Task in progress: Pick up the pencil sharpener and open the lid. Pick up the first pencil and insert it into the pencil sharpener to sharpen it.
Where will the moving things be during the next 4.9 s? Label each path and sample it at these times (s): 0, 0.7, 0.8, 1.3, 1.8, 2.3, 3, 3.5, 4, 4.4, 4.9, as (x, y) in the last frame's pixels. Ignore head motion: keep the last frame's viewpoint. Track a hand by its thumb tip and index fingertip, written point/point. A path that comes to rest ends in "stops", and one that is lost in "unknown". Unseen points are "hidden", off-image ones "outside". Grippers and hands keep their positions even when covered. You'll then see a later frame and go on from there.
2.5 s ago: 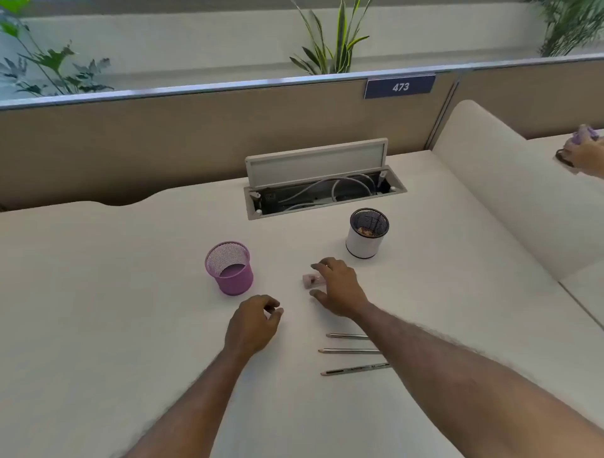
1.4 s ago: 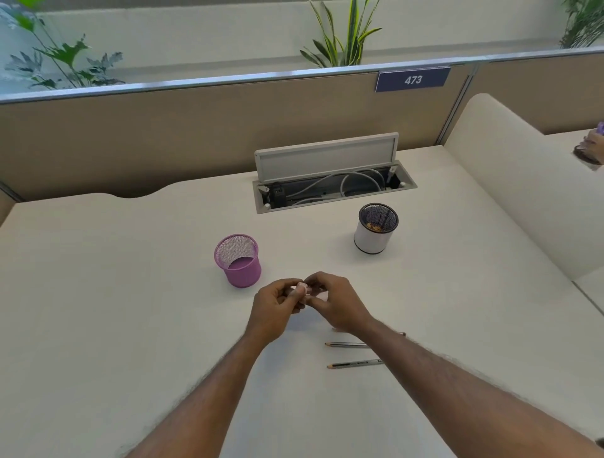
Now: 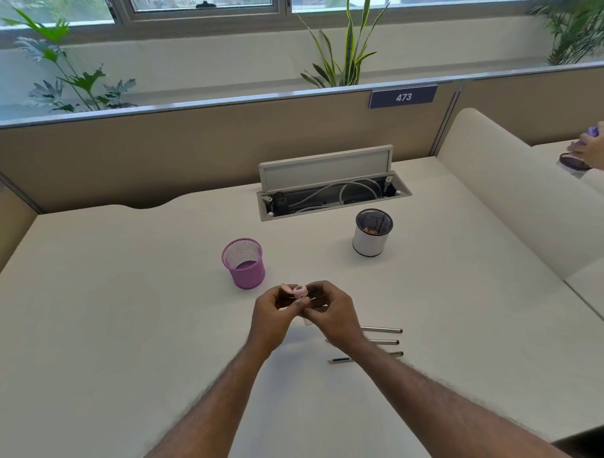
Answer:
pink and clear pencil sharpener: (300, 297) (288, 301) (288, 303) (290, 301) (291, 298) (285, 289) (283, 274) (280, 281) (283, 283) (284, 284) (287, 280)
black and silver pencil: (368, 329) (366, 326) (365, 325) (332, 282) (336, 284) (336, 288) (330, 296) (328, 306) (328, 307) (331, 307) (336, 320)
left hand: (305, 301)/(301, 286) (290, 299)/(285, 286) (289, 300)/(284, 288) (295, 299)/(292, 285) (303, 307)/(299, 285) (303, 296)/(281, 266) (292, 282)/(287, 268) (287, 288)/(289, 279) (292, 287)/(290, 285) (295, 287)/(292, 285) (293, 287)/(299, 281)
right hand: (298, 310)/(304, 292) (354, 326)/(350, 321) (354, 324)/(350, 322) (322, 285)/(320, 284) (322, 291)/(318, 291) (319, 291)/(317, 291) (312, 299)/(315, 286) (311, 298)/(313, 302) (308, 308)/(318, 301) (312, 303)/(317, 302) (312, 306)/(311, 315)

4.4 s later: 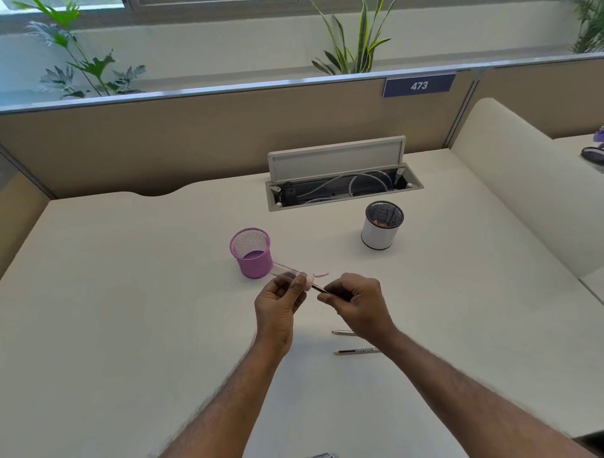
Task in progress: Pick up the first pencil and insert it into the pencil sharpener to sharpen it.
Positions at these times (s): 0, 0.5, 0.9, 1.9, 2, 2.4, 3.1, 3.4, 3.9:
black and silver pencil: (340, 299) (344, 312) (339, 298) (338, 301) (339, 301) (343, 310) (339, 301) (342, 307) (348, 316)
left hand: (303, 278)/(300, 276) (301, 278)/(308, 272) (303, 279)/(299, 278) (302, 275)/(302, 281) (304, 274)/(306, 281) (305, 279)/(313, 273) (304, 276)/(304, 285) (307, 282)/(310, 282) (308, 281)/(313, 281)
right hand: (320, 294)/(325, 294) (320, 298)/(319, 306) (320, 296)/(323, 292) (322, 296)/(329, 297) (322, 295)/(330, 299) (321, 293)/(321, 304) (321, 297)/(328, 299) (320, 298)/(326, 303) (321, 304)/(322, 308)

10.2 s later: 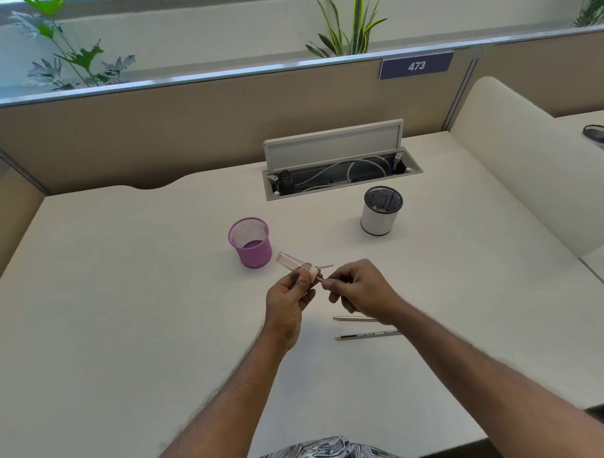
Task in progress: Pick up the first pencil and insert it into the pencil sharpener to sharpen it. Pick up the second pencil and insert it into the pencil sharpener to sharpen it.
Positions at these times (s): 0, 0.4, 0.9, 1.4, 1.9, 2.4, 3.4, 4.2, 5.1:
pink and clear pencil sharpener: (298, 265) (297, 264) (296, 269) (296, 267) (296, 267) (299, 267) (272, 278) (271, 287) (281, 291)
black and silver pencil: (345, 297) (343, 296) (344, 296) (342, 291) (343, 291) (350, 299) (360, 294) (359, 300) (361, 303)
left hand: (310, 272)/(318, 268) (311, 273)/(319, 268) (308, 275)/(319, 274) (309, 272)/(315, 271) (310, 271)/(318, 271) (311, 275)/(319, 270) (280, 281)/(280, 275) (286, 289)/(277, 280) (295, 293)/(283, 285)
right hand: (325, 282)/(327, 292) (322, 297)/(328, 287) (326, 286)/(328, 294) (324, 288)/(331, 286) (324, 280)/(329, 290) (327, 279)/(324, 297) (345, 292)/(343, 291) (344, 299)/(343, 291) (347, 304)/(348, 304)

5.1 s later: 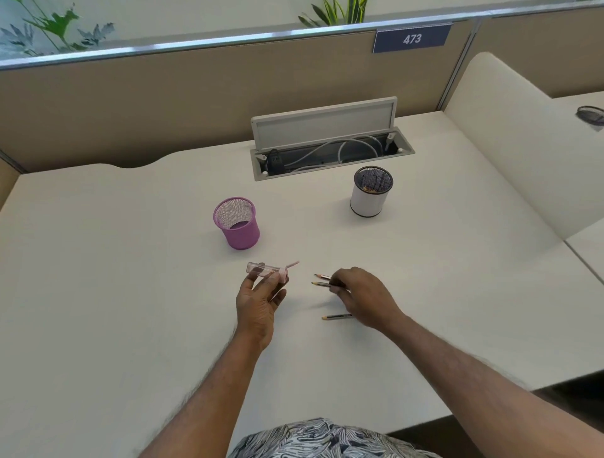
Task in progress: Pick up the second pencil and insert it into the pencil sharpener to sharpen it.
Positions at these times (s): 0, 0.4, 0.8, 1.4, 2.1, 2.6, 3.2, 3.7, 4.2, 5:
pink and clear pencil sharpener: (267, 272) (275, 278) (283, 293) (285, 292) (284, 281) (284, 276) (280, 270) (285, 262) stops
black and silver pencil: (345, 289) (333, 292) (334, 304) (336, 311) (333, 300) (333, 299) (333, 283) (334, 290) (332, 285) (332, 300)
left hand: (281, 274)/(269, 266) (288, 280)/(278, 273) (295, 294)/(290, 289) (296, 298)/(298, 294) (296, 287)/(296, 282) (294, 284)/(297, 278) (292, 271)/(295, 270) (299, 270)/(301, 265) stops
right hand: (334, 285)/(335, 285) (319, 288)/(320, 286) (317, 304)/(318, 301) (315, 308)/(315, 308) (314, 300)/(321, 300) (313, 292)/(314, 301) (315, 283)/(323, 282) (316, 278)/(319, 286) (316, 282)/(323, 277) (311, 284)/(321, 288)

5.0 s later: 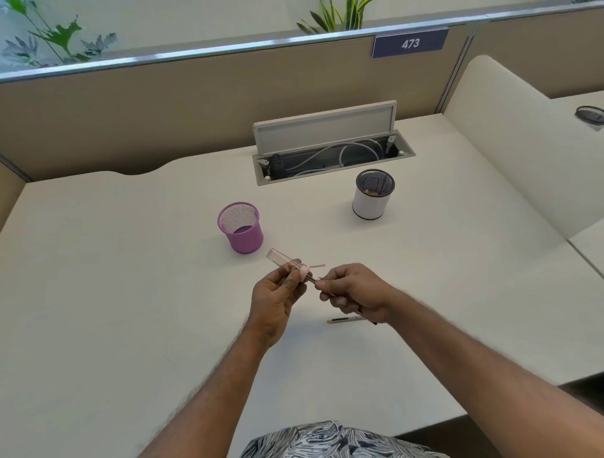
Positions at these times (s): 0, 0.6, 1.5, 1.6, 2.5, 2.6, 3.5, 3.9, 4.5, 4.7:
pink and clear pencil sharpener: (288, 262) (280, 266) (286, 259) (284, 259) (289, 259) (289, 258) (289, 264) (289, 262) (260, 259) (263, 265)
black and silver pencil: (343, 299) (331, 282) (336, 296) (332, 290) (339, 289) (339, 289) (339, 293) (343, 297) stops
left hand: (300, 273)/(307, 266) (293, 266)/(299, 265) (299, 265)/(308, 264) (298, 264)/(303, 265) (298, 266)/(306, 261) (298, 266)/(305, 260) (300, 271)/(308, 268) (299, 271)/(305, 263) (267, 263)/(274, 258) (269, 270)/(276, 264)
right hand: (316, 287)/(327, 290) (320, 277)/(323, 277) (314, 293)/(320, 291) (313, 293)/(321, 285) (319, 276)/(320, 287) (318, 277)/(320, 287) (319, 281)/(321, 290) (317, 279)/(316, 293) (327, 283)/(327, 295) (328, 287)/(330, 292)

